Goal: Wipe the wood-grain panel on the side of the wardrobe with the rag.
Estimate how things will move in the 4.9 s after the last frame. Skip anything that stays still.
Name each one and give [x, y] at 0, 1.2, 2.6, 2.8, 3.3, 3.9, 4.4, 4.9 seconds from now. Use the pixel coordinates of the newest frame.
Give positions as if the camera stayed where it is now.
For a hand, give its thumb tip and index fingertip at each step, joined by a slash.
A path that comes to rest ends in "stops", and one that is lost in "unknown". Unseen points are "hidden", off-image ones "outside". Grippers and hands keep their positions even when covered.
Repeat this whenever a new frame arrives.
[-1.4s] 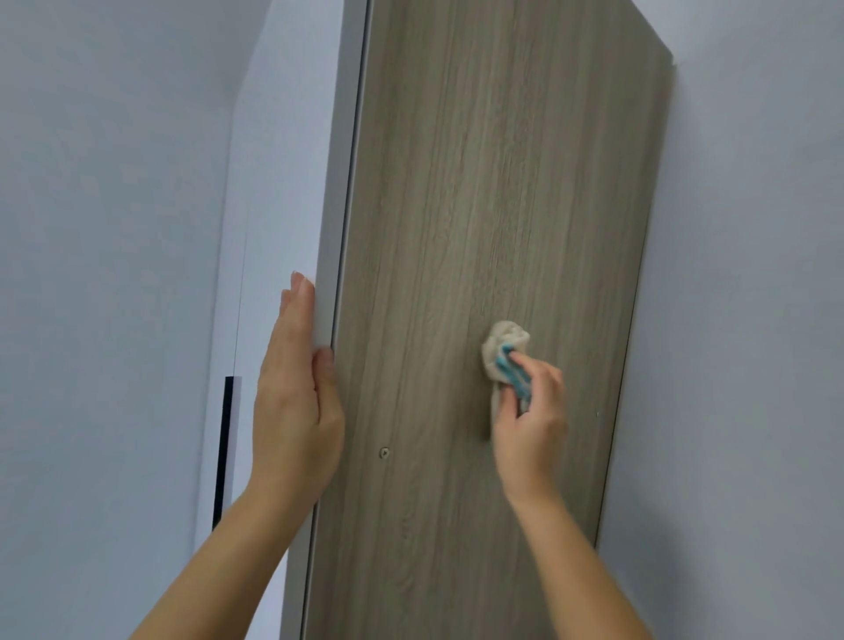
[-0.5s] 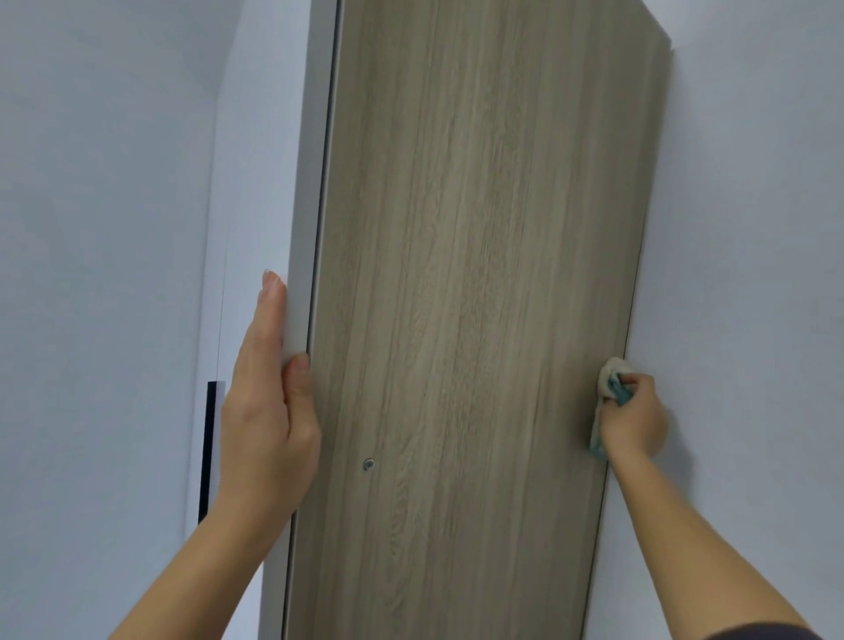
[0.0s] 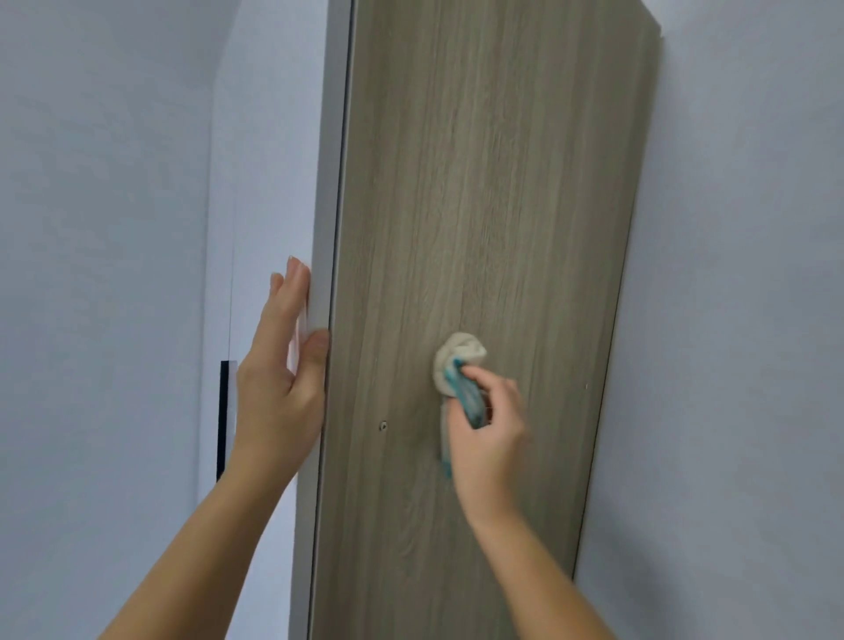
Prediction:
beige rag with blue trim: [460, 375] [582, 384] [403, 453] [340, 498] [414, 483] [590, 427] [586, 436] [450, 503]
left hand: [316, 335]/[302, 265] [319, 405]/[289, 343] [302, 428]/[298, 362] [297, 452]/[294, 391] [311, 486]/[285, 425] [307, 488]/[284, 428] [309, 487]/[289, 426] [302, 500]/[285, 427]
right hand: [452, 400]/[461, 372] [584, 402]/[590, 382] [397, 486]/[402, 450] [328, 533]/[335, 493] [422, 514]/[422, 479] [595, 445]/[598, 426] [585, 455]/[590, 435] [444, 537]/[452, 506]

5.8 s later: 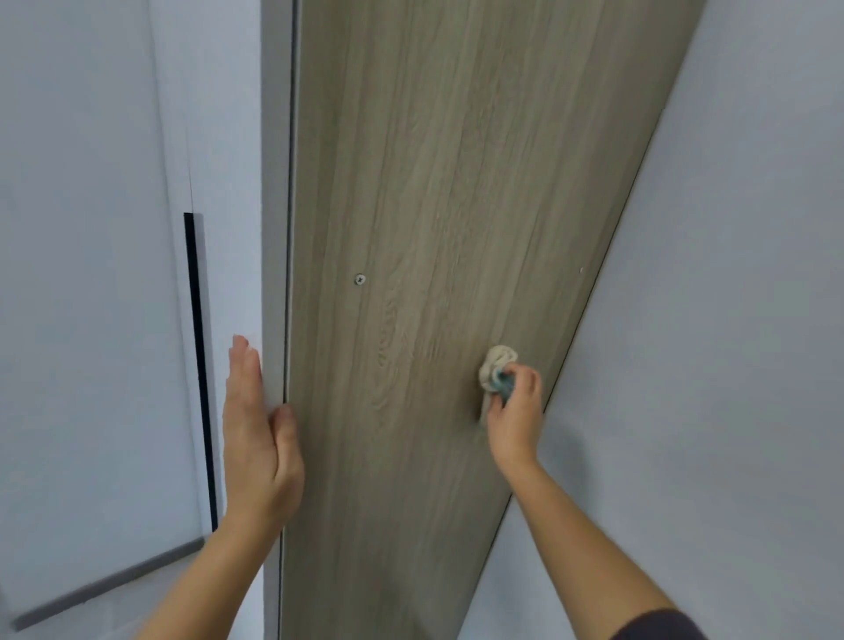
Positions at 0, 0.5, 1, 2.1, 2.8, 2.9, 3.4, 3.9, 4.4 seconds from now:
beige rag with blue trim: [497, 375] [569, 349] [528, 366] [336, 431] [546, 369] [554, 366] [534, 386] [349, 472] [409, 453]
left hand: [282, 405]/[247, 342] [283, 405]/[249, 343] [284, 402]/[251, 340] [270, 461]/[242, 417] [265, 468]/[240, 430] [267, 466]/[241, 428] [271, 463]/[244, 428] [275, 496]/[251, 471] [267, 519]/[249, 494]
right hand: [499, 399]/[503, 374] [569, 364]/[578, 349] [524, 381]/[534, 363] [344, 447]/[343, 430] [546, 381]/[558, 369] [554, 379]/[566, 366] [527, 391]/[544, 376] [347, 482]/[353, 467] [408, 465]/[412, 453]

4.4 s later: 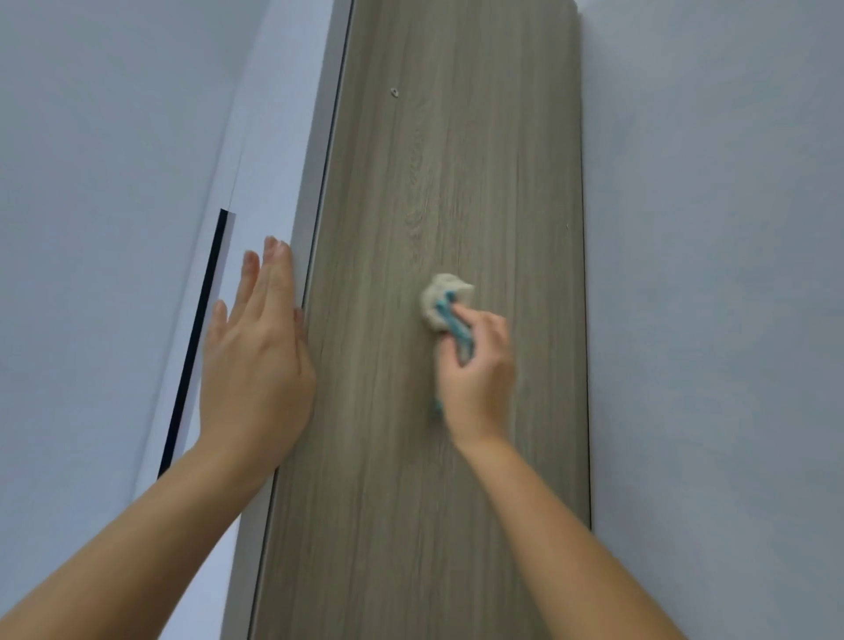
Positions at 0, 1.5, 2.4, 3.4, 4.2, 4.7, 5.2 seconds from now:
beige rag with blue trim: [447, 311] [353, 397] [567, 425] [403, 504] [516, 534] [586, 536] [520, 569]
left hand: [283, 313]/[274, 246] [269, 415]/[261, 336] [268, 457]/[252, 371] [262, 457]/[250, 377] [242, 587]/[223, 504] stops
right hand: [447, 338]/[450, 311] [352, 423]/[354, 390] [576, 454]/[576, 435] [402, 532]/[405, 511] [521, 555]/[521, 538] [595, 544]/[599, 528] [514, 581]/[522, 558]

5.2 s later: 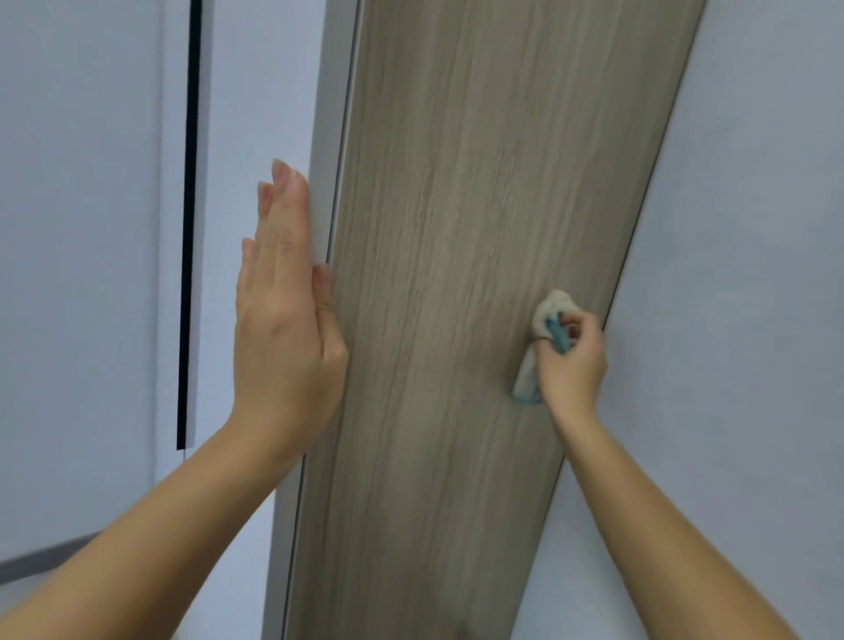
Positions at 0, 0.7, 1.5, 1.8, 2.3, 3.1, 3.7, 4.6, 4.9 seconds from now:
beige rag with blue trim: [550, 330] [401, 416] [590, 379] [555, 395] [325, 488] [571, 427] [500, 456] [392, 499] [373, 527]
left hand: [310, 273]/[283, 181] [301, 396]/[274, 320] [304, 394]/[282, 322] [294, 390]/[281, 320] [293, 390]/[279, 320] [292, 442]/[265, 380] [294, 440]/[265, 378] [288, 459]/[262, 395] [282, 498]/[257, 438]
right hand: [541, 340]/[553, 321] [405, 451]/[408, 411] [592, 381]/[605, 372] [551, 406]/[561, 390] [320, 520]/[327, 477] [577, 439]/[581, 424] [493, 472]/[504, 450] [387, 527]/[396, 491] [377, 552]/[383, 516]

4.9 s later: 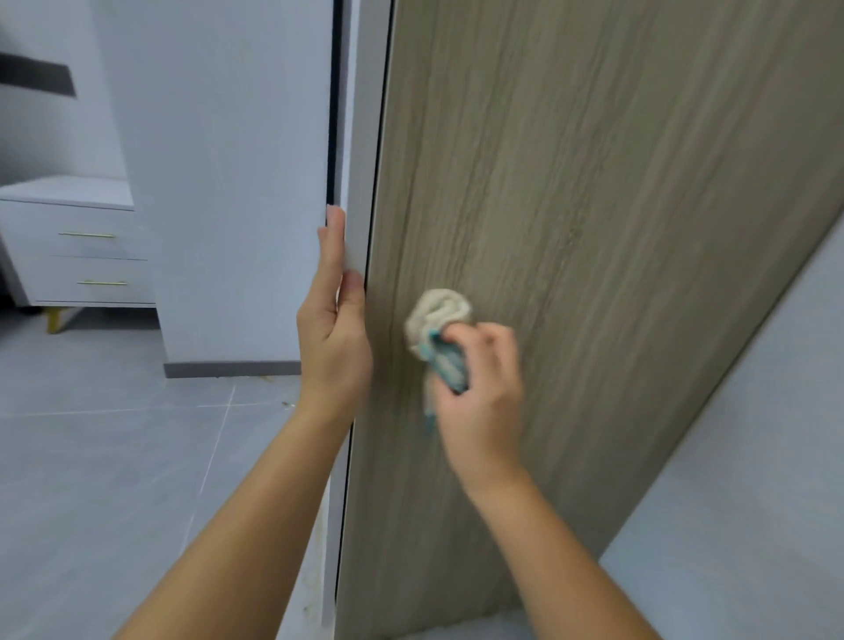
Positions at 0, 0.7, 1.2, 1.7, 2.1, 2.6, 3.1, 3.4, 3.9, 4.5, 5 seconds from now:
beige rag with blue trim: [438, 338] [740, 352] [474, 352] [427, 360] [431, 342] [425, 321] [404, 330] [394, 465] [377, 535] [377, 534] [375, 569]
left hand: [353, 277]/[334, 212] [354, 280]/[339, 219] [350, 283]/[338, 213] [344, 326]/[341, 270] [415, 393]/[401, 339] [374, 321]/[381, 331] [360, 327]/[369, 315] [352, 481]/[369, 463] [345, 547]/[343, 536] [347, 549]/[352, 539] [345, 583]/[341, 578]
right hand: [440, 365]/[446, 327] [741, 361]/[757, 345] [469, 375]/[477, 345] [427, 348]/[451, 334] [468, 352]/[451, 312] [451, 347]/[449, 300] [448, 333]/[440, 301] [433, 458]/[414, 444] [402, 559]/[407, 519] [399, 523]/[399, 536] [395, 560]/[394, 561]

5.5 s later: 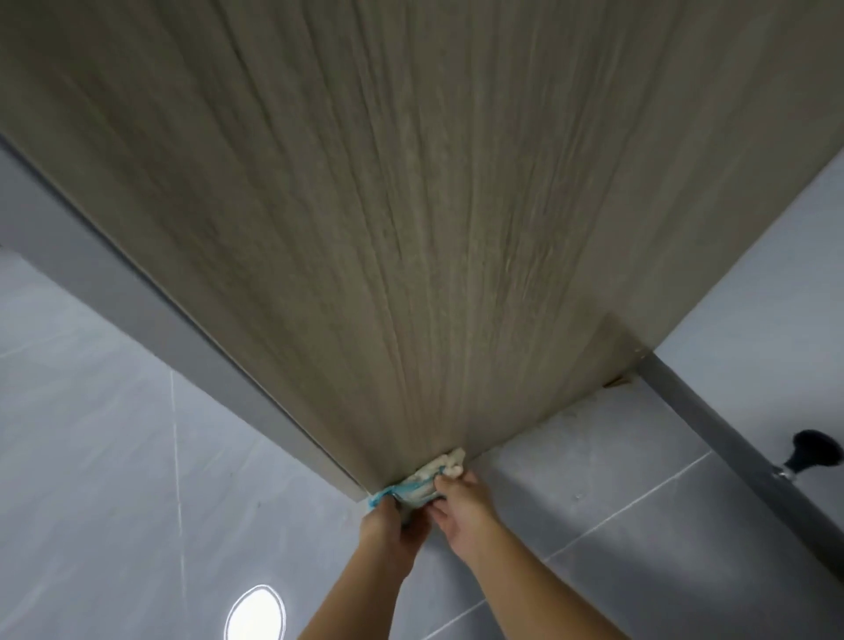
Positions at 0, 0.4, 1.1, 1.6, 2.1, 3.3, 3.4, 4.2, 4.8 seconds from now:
beige rag with blue trim: [418, 484] [424, 490] [456, 408] outside [506, 338] [511, 427] [525, 409] outside [598, 342]
left hand: [397, 500]/[404, 490] [406, 507]/[404, 503] [432, 423]/[435, 422] outside/[385, 47] [467, 359]/[461, 381] [499, 438]/[484, 450] [508, 421]/[492, 426] outside [564, 359]/[562, 370]
right hand: [432, 483]/[435, 466] [443, 477]/[441, 479] [489, 392]/[487, 389] outside [535, 314]/[554, 326] [537, 412]/[536, 422] [551, 390]/[558, 400] outside [629, 323]/[637, 327]

